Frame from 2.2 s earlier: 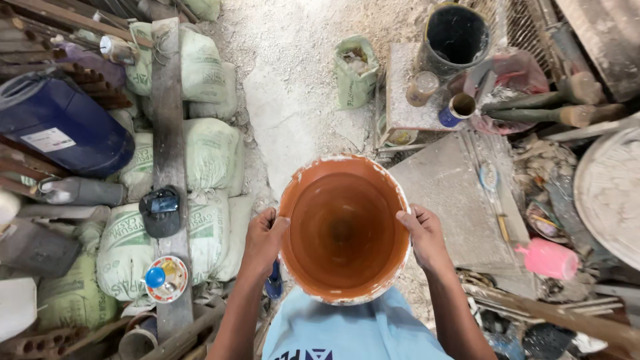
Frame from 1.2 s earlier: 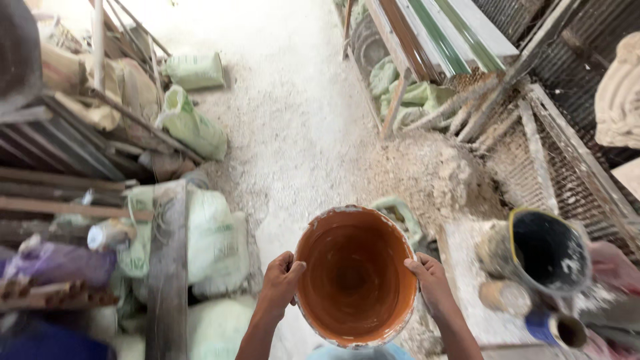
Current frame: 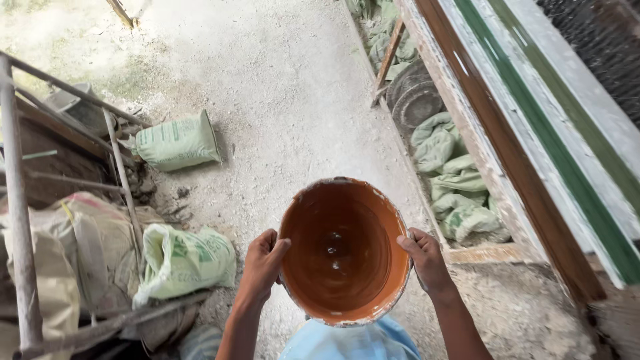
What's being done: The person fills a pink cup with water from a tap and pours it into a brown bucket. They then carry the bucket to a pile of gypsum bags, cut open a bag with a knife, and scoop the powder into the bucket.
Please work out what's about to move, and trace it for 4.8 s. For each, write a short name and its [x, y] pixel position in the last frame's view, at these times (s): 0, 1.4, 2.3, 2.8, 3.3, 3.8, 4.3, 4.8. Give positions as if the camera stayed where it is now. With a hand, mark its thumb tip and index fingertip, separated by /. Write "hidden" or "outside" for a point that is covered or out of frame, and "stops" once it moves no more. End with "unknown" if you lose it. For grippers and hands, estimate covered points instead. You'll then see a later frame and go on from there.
brown bucket: [343, 252] [274, 3] outside outside outside [281, 6] stops
left hand: [288, 238]/[278, 252] outside outside outside outside [270, 0]/[266, 2] [273, 3]/[268, 6] outside/[242, 4]
right hand: [401, 238]/[415, 251] outside outside outside outside outside outside/[294, 4] [280, 7]/[280, 17]

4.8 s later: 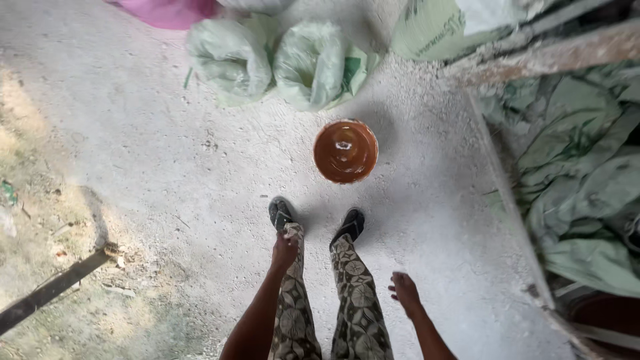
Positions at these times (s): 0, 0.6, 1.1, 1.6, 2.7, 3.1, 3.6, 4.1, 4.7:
open green sack with plastic liner: [230, 60] [230, 60] [232, 56] [238, 108] [252, 133] [346, 92] [355, 86] stops
open green sack with plastic liner: [318, 65] [318, 65] [318, 65] [318, 65] [355, 35] outside stops
left hand: [299, 228]/[287, 219] [235, 107]/[234, 111] [214, 57]/[221, 63] [203, 121]/[207, 121] [223, 133]/[224, 138] [296, 63]/[296, 58] [308, 48]/[294, 44] outside outside
right hand: [388, 262]/[386, 263] [314, 114]/[313, 117] [249, 37]/[275, 27] [282, 69]/[293, 57] [374, 16]/[388, 15] [360, 97]/[370, 99] [337, 153]/[337, 149] [392, 38]/[385, 39] outside

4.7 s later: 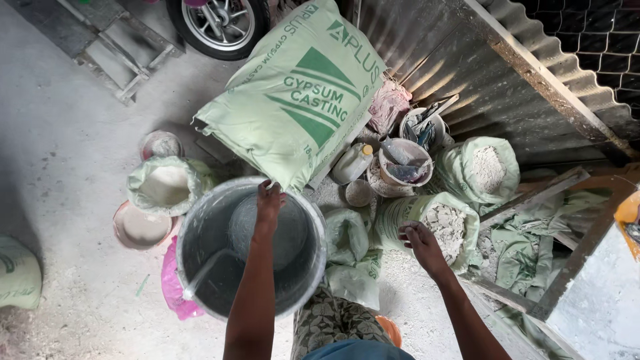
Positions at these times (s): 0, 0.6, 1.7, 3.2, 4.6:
full green gypsum casting bag: [298, 95] [298, 95] [294, 105] outside [285, 315]
left hand: [278, 179]/[271, 175] [264, 150]/[241, 174] [230, 125]/[223, 140] outside [265, 344]/[259, 345]
right hand: [409, 231]/[402, 228] [381, 110]/[380, 112] [379, 105]/[372, 105] outside [295, 296]/[300, 295]

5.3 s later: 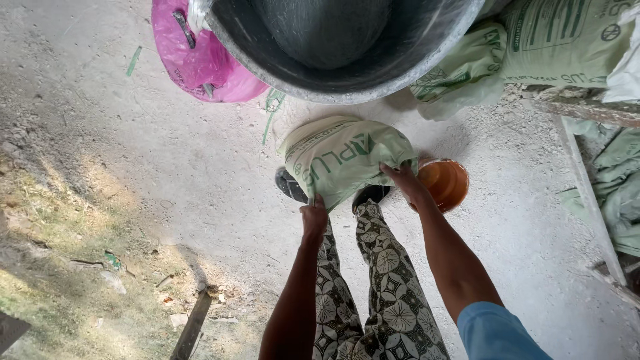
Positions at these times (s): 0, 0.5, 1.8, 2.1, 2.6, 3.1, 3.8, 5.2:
full green gypsum casting bag: [347, 160] [350, 169] [360, 141] [367, 148] [367, 148] [366, 143] [359, 135] [382, 137]
knife with dark handle: [186, 34] [186, 34] [186, 34] [186, 34] [190, 73] [242, 174] [454, 113] [344, 166]
left hand: [317, 193]/[315, 205] [330, 213]/[338, 232] [293, 149]/[295, 162] [184, 47]/[187, 42] [200, 44]/[189, 34] [259, 170]/[258, 163] [460, 118]/[453, 113] [355, 167]/[349, 151]
right hand: [377, 157]/[391, 148] [393, 161]/[391, 154] [392, 138]/[402, 143] [420, 165]/[427, 153] [432, 205]/[438, 195] [399, 151]/[390, 172] [377, 147]/[369, 168] [394, 144]/[399, 148]

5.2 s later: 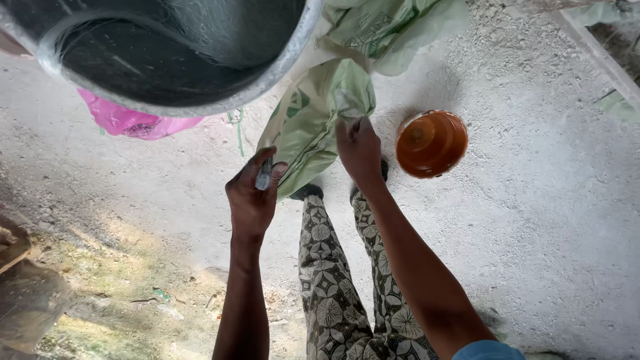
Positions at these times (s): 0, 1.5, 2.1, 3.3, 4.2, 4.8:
full green gypsum casting bag: [315, 122] [323, 127] [326, 132] [319, 134] [319, 126] [310, 123]
knife with dark handle: [265, 172] [332, 127] [333, 130] [339, 77] [305, 115] [345, 105]
left hand: [283, 167]/[273, 152] [306, 138]/[312, 124] [302, 132]/[312, 120] [324, 111]/[320, 108] [319, 122]/[312, 105] [362, 108]/[354, 94]
right hand: [337, 123]/[348, 125] [364, 136]/[359, 151] [367, 140]/[359, 154] [349, 123]/[340, 136] [327, 137]/[319, 149] [317, 140]/[318, 150]

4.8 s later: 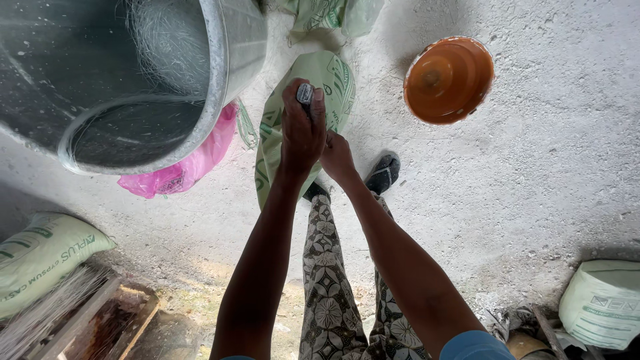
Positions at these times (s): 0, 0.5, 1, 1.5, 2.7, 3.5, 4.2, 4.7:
full green gypsum casting bag: [300, 125] [294, 124] [293, 127] [300, 135] [318, 110] [309, 127] stops
knife with dark handle: [305, 96] [315, 83] [325, 85] [327, 113] [295, 137] [370, 101] [317, 99] [309, 126]
left hand: [318, 92]/[309, 81] [327, 84]/[316, 70] [328, 82]/[313, 68] [338, 119]/[322, 102] [285, 150]/[278, 136] [343, 110]/[342, 94] [297, 127]/[295, 107] [267, 142]/[284, 122]
right hand: [314, 137]/[321, 146] [316, 135]/[318, 139] [320, 125]/[321, 118] [337, 129]/[331, 133] [343, 109]/[339, 107] [326, 131]/[335, 132] [332, 132]/[327, 140] [331, 133]/[325, 141]

